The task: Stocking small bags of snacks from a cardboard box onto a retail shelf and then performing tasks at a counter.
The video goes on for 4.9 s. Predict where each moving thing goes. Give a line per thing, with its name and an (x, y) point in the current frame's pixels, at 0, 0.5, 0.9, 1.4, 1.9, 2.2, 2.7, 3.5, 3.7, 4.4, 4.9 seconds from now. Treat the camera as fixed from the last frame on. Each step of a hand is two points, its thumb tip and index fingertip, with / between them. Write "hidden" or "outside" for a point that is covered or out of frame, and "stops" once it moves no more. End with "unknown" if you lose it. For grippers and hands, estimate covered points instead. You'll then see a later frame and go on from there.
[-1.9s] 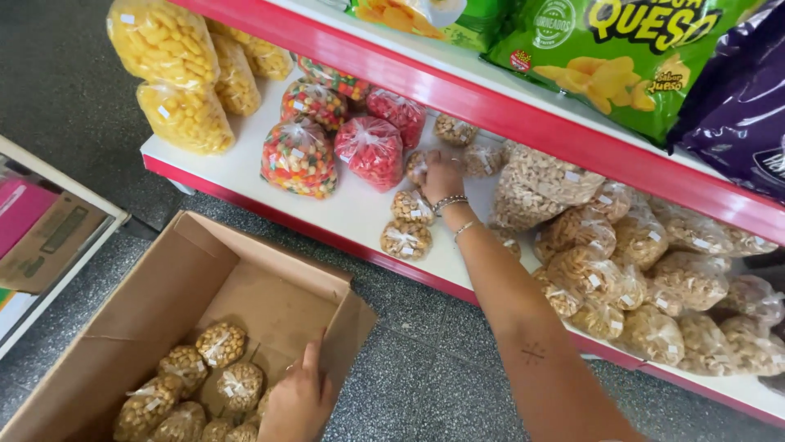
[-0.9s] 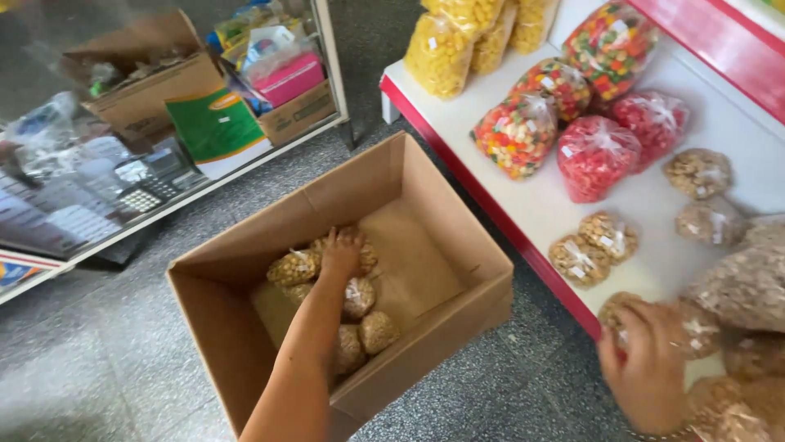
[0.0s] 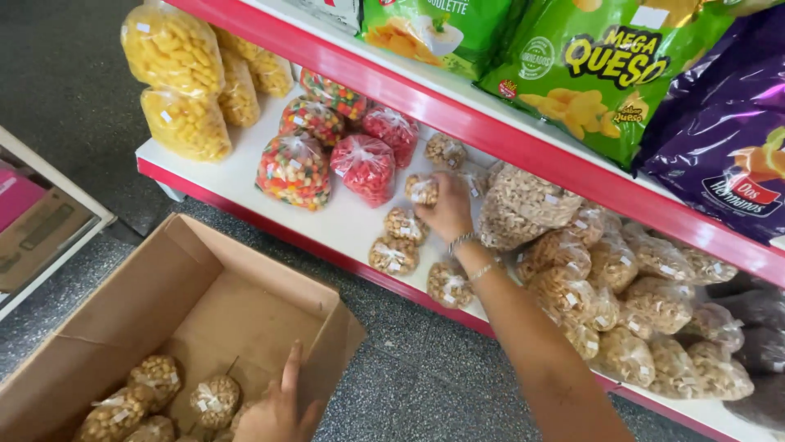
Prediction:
small clear bag of nuts: (422, 189) (431, 174) stops
small clear bag of pale nuts: (215, 399) (215, 399) (212, 400) (261, 334) (407, 207) (416, 195) (422, 193) (422, 193) (422, 193) (422, 193) (415, 190)
small clear bag of peanuts: (156, 378) (156, 378) (156, 378) (156, 378) (156, 378) (156, 378) (153, 374) (221, 286) (380, 240) (427, 307) (316, 419)
small clear bag of peanuts: (405, 225) (405, 225) (405, 225) (405, 225) (405, 225) (405, 225) (403, 218) (482, 268) (473, 281) (406, 225) (406, 225)
left hand: (318, 407)/(296, 342) (320, 396)/(302, 354) (231, 409)/(220, 379) (266, 363)/(216, 301) (306, 412)/(294, 363) (312, 404)/(295, 373) (171, 364)/(160, 355) (241, 307)/(208, 270) (379, 266)/(370, 217) (447, 340)/(433, 283) outside/(324, 390)
right hand: (415, 208)/(428, 179) (372, 221)/(372, 199) (279, 382)/(273, 353) (276, 380)/(270, 306) (406, 218)/(418, 191) (418, 205)/(417, 185) (397, 227)/(407, 202) (482, 278)/(500, 256) (471, 297)/(488, 273) (461, 293)/(451, 273) (435, 188)/(425, 174)

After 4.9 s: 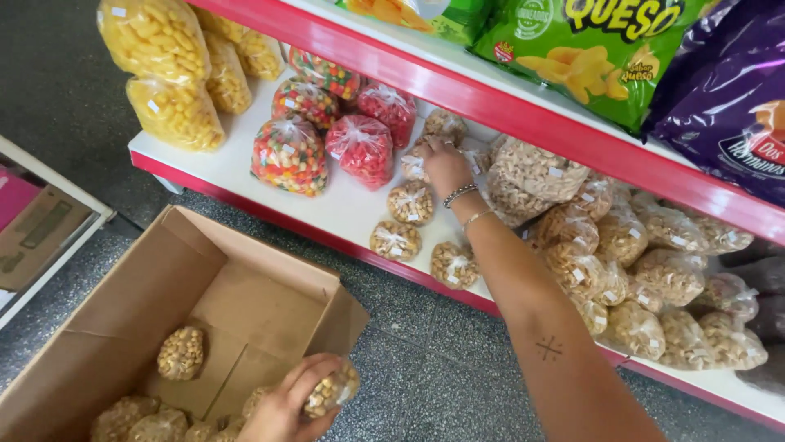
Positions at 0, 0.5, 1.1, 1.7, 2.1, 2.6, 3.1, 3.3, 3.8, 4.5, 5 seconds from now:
small clear bag of nuts: (454, 264) (454, 264) (454, 264) (454, 264) (454, 264) (454, 264) (454, 264) (454, 264) (445, 166) (439, 129) (437, 125)
small clear bag of pale nuts: (420, 162) (538, 213) (465, 178) (459, 190) stops
small clear bag of peanuts: (331, 388) (329, 387) (329, 389) (324, 373) (306, 360) (426, 153) (416, 162) stops
small clear bag of nuts: (488, 242) (488, 242) (488, 242) (488, 242) (488, 242) (488, 242) (488, 242) (488, 242) (488, 242) (488, 242) (459, 206)
left hand: (338, 411)/(338, 361) (341, 411)/(343, 361) (340, 407)/(343, 361) (334, 395)/(319, 340) (318, 374)/(300, 336) (316, 375)/(315, 341) (311, 378)/(316, 351) (311, 375)/(319, 350) (317, 375)/(325, 355) stops
right hand: (440, 159)/(429, 146) (560, 214)/(563, 210) (458, 194)/(469, 169) (368, 363)/(346, 321) (327, 406)/(303, 335) (419, 174)/(434, 144) (442, 175)/(431, 165) (438, 234)/(445, 213) (442, 186)/(456, 153) (452, 159)/(450, 129) (460, 219)/(469, 195)

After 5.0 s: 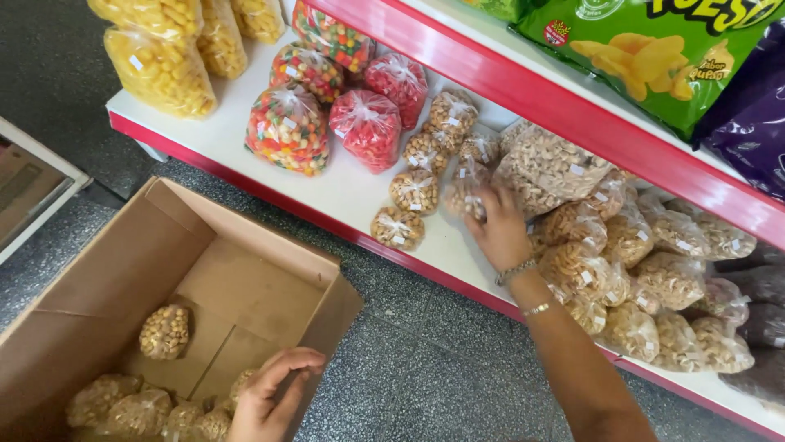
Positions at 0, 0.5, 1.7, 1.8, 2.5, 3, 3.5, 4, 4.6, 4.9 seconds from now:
small clear bag of peanuts: (164, 331) (164, 331) (333, 269) (369, 225) (421, 160) stops
small clear bag of nuts: (464, 200) (414, 146) (430, 135) stops
small clear bag of nuts: (137, 414) (137, 414) (137, 414) (137, 414) (116, 408) (103, 405) (230, 324) (274, 316) (406, 201) (407, 199)
left hand: (304, 374)/(323, 361) (298, 361)/(310, 354) (309, 359)/(282, 309) (325, 379)/(299, 321) (156, 354)/(152, 342) (129, 391)/(107, 387) (243, 339)/(231, 320) (259, 342)/(257, 287) (327, 377)/(324, 320) (325, 380)/(322, 321)
right hand: (464, 215)/(475, 189) (386, 203)/(387, 171) (322, 310)/(333, 239) (360, 258)/(375, 198) (413, 230)/(395, 206) (381, 276)/(363, 250) (329, 322)/(303, 304) (323, 359)/(306, 299) (389, 237)/(411, 185) (378, 235)/(388, 196)

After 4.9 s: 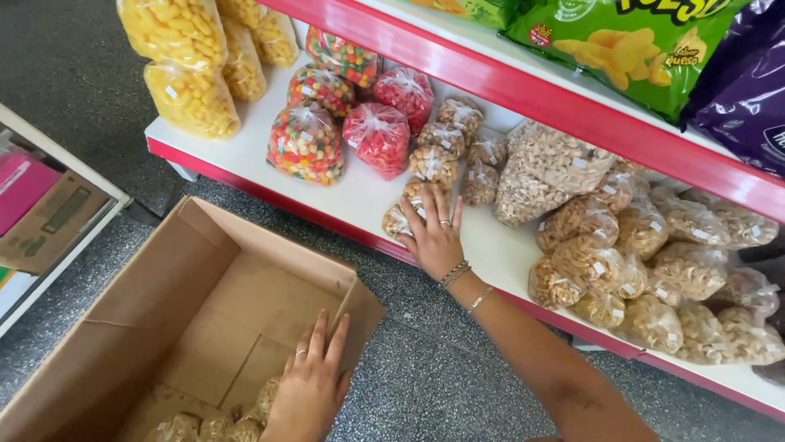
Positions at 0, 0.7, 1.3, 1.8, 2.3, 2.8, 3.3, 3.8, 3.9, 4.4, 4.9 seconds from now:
small clear bag of pale nuts: (478, 183) (478, 181) (476, 159) (478, 163) stops
small clear bag of pale seeds: (178, 431) (178, 431) (178, 431) (178, 431) (150, 435) (304, 321) (474, 187) stops
small clear bag of pale seeds: (213, 430) (213, 430) (213, 430) (213, 430) (213, 430) (213, 430) (213, 430) (225, 402) (222, 381) (413, 272) (469, 225)
left hand: (350, 372)/(345, 316) (180, 392)/(164, 383) (222, 383)/(216, 368) (209, 381)/(205, 364) (199, 426)/(181, 419) (323, 338)/(297, 259) (238, 345)/(234, 326) (249, 398)/(232, 389) (231, 385)/(223, 361) (339, 347)/(349, 306) (246, 385)/(218, 383)
right hand: (395, 234)/(402, 197) (460, 208)/(452, 186) (473, 170)/(473, 151) (470, 175)/(470, 157) (478, 207)/(473, 189) (341, 343)/(315, 333) (456, 209)/(458, 185) (461, 221)/(455, 191) (449, 225)/(449, 198) (412, 289)/(421, 252) (456, 247)/(481, 211)

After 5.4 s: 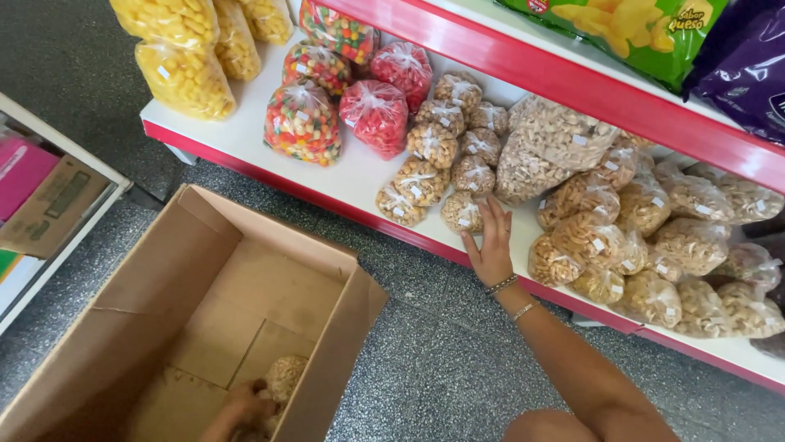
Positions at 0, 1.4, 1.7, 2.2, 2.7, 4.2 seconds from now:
small clear bag of pale seeds: (260, 405) (357, 321) (427, 208) (481, 108) (481, 116) (480, 121)
small clear bag of pale seeds: (288, 377) (288, 377) (288, 377) (288, 377) (288, 377) (334, 294)
left hand: (277, 406)/(271, 385) (372, 359)/(400, 337) (372, 343)/(378, 299) (361, 336)/(362, 301) (361, 333)/(362, 312) (320, 332)/(305, 280)
right hand: (464, 231)/(478, 202) (375, 336)/(364, 303) (419, 227)/(434, 191) (486, 121)/(493, 102) (485, 118)/(485, 116) (335, 324)/(324, 269)

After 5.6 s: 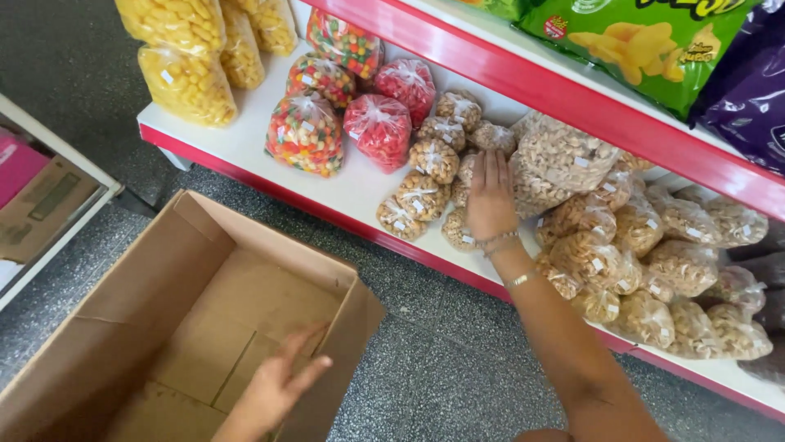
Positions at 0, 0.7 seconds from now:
left hand: (320, 360)/(315, 332) (266, 335)/(251, 321)
right hand: (480, 193)/(475, 156) (419, 307)/(408, 282)

